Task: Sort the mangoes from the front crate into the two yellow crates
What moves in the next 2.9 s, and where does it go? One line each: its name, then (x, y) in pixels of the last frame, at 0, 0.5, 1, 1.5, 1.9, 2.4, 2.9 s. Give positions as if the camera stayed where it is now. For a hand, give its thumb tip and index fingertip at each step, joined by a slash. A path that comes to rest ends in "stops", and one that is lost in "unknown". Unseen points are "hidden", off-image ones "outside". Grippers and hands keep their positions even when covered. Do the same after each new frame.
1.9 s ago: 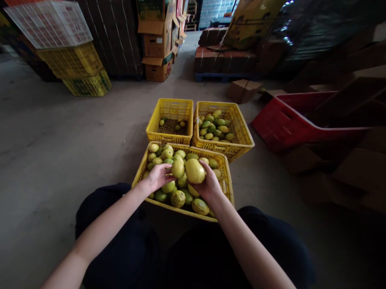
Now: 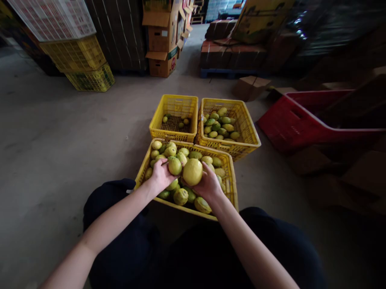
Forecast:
small yellow-green mango: (174, 165) (170, 161) (169, 162) (168, 150) (172, 157) (185, 157) hidden
large smooth yellow mango: (192, 172) (200, 168) (196, 167) (200, 159) (200, 160) (232, 159) hidden
left hand: (168, 159)/(178, 156) (168, 150)/(178, 154) (164, 156)/(176, 158) (172, 156)/(164, 142) (176, 158)/(173, 150) (173, 152)/(179, 156) (158, 143)/(163, 141)
right hand: (199, 162)/(190, 160) (201, 157)/(195, 159) (201, 157)/(194, 160) (190, 167)/(204, 151) (195, 162)/(204, 151) (239, 147)/(233, 150) unknown

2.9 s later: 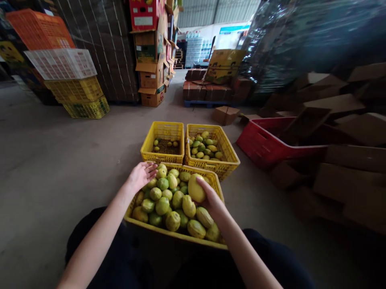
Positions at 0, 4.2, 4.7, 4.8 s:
ridged yellow mango: hidden (160, 169) (173, 173) (173, 174)
large green mango: hidden (208, 173) (190, 183) (190, 184)
left hand: (148, 165)/(152, 163) (155, 161)/(161, 166) (164, 167)/(169, 167) (165, 166)/(168, 166)

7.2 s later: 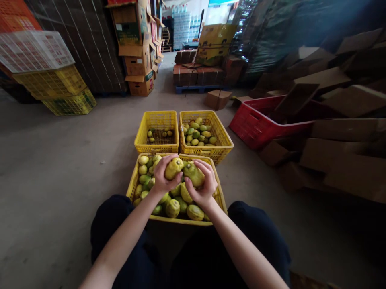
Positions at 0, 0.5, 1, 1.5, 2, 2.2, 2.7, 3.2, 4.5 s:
ridged yellow mango: (174, 169) (168, 169) (165, 172) (164, 172) (167, 171) (168, 171) (160, 166) (164, 165) (148, 170)
large green mango: (194, 174) (189, 173) (184, 171) (181, 175) (185, 173) (185, 173) (186, 172) stops
left hand: (178, 167)/(173, 158) (175, 171)/(171, 159) (156, 159)/(166, 155) (156, 161)/(162, 158) (169, 160)/(165, 161) (170, 162)/(165, 162) (154, 160)/(161, 158) (159, 157)/(168, 154) (142, 159)/(148, 156)
right hand: (187, 177)/(194, 162) (185, 175)/(194, 160) (188, 159)/(179, 158) (185, 162)/(177, 164) (188, 162)/(182, 163) (189, 162)/(183, 163) (190, 163)/(183, 159) stops

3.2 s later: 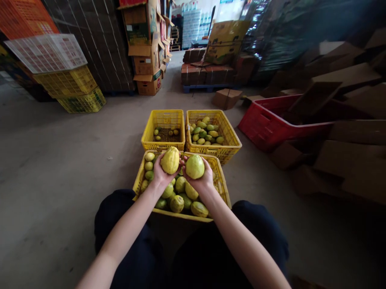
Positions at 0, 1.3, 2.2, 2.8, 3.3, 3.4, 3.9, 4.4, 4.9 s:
ridged yellow mango: (170, 161) (155, 164) (166, 163) (168, 160) (166, 161) (165, 162) (171, 163) (173, 166) (180, 168)
large green mango: (195, 167) (193, 168) (192, 171) (189, 164) (187, 164) (187, 165) (185, 169) hidden hidden
left hand: (165, 153)/(174, 150) (149, 154)/(155, 152) (160, 153)/(166, 148) (160, 154)/(168, 151) (158, 157)/(163, 155) (156, 157)/(162, 155) (165, 156)/(168, 155) (165, 160)/(171, 156) (163, 155)/(174, 148)
right hand: (199, 158)/(192, 154) (197, 158)/(190, 155) (195, 157)/(187, 158) (195, 156)/(190, 154) (192, 157)/(190, 157) (191, 157)/(190, 157) (184, 161)/(188, 156) unknown

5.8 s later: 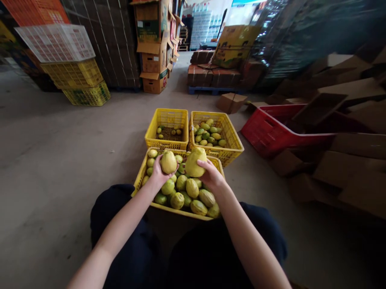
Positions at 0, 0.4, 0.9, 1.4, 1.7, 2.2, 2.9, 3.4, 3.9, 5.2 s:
ridged yellow mango: (195, 162) (188, 164) (192, 160) (197, 160) (206, 158) (199, 160) (178, 176) (176, 183) hidden hidden
pale yellow mango: (168, 162) (165, 161) (165, 159) (170, 161) (182, 196) (177, 129) hidden hidden hidden hidden
left hand: (164, 154)/(169, 154) (160, 148)/(167, 152) (158, 152)/(166, 148) (165, 154)/(173, 156) (193, 191)/(190, 192) (164, 125)/(167, 128) (164, 178)/(159, 175) (159, 179)/(156, 177) (156, 177)/(153, 172) (163, 159)/(174, 161)
right hand: (193, 161)/(191, 157) (180, 169)/(185, 155) (193, 154)/(191, 153) (203, 149)/(194, 153) (212, 148)/(202, 150) (204, 149)/(198, 153) (178, 165)/(178, 170) (173, 171)/(174, 176) (196, 168)/(196, 168) (184, 153)/(185, 157)

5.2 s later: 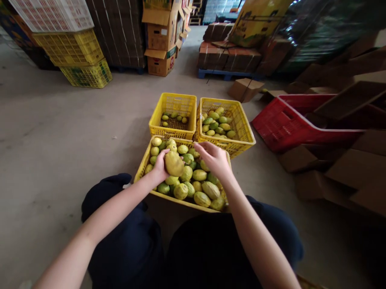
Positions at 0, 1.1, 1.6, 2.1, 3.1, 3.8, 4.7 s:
wrinkled yellow mango: (174, 164) (148, 139) (141, 140) (136, 143) (141, 144) (141, 143) (138, 144)
oval yellow-green mango: hidden hidden (170, 164) (180, 158) (196, 166) (196, 166) hidden
left hand: (169, 149)/(181, 151) (141, 128)/(153, 125) (134, 128)/(144, 127) (127, 132)/(137, 129) (134, 132)/(142, 132) (134, 131)/(142, 132) (130, 132)/(139, 132)
right hand: (194, 144)/(194, 149) (176, 180)/(178, 168) (166, 170)/(170, 159) (181, 162)/(181, 155) (196, 178)/(196, 175) (173, 175)/(173, 161) unknown

